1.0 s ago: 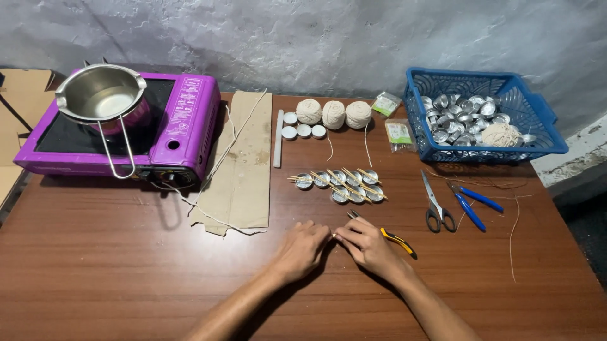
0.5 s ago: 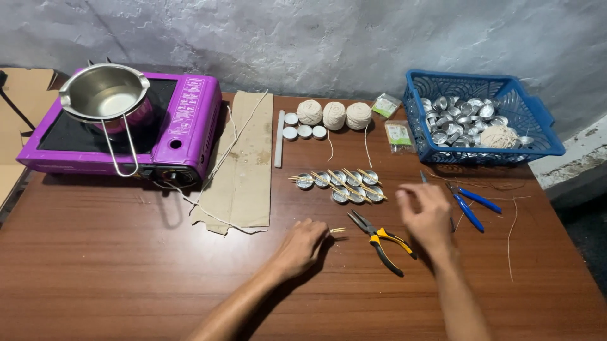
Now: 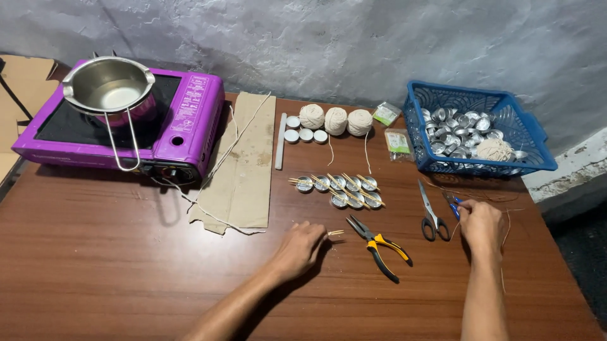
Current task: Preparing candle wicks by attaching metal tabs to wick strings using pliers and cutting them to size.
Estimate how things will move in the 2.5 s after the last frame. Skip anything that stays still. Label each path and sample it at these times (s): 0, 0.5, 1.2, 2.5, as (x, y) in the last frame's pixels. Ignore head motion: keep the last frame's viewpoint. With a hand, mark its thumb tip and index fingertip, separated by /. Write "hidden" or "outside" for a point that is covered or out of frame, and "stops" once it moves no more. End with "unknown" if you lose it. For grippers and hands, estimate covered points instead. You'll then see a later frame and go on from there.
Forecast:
right hand: (464, 209)/(462, 208) (424, 206)/(424, 207) (363, 230)/(359, 224) (381, 237)/(374, 246)

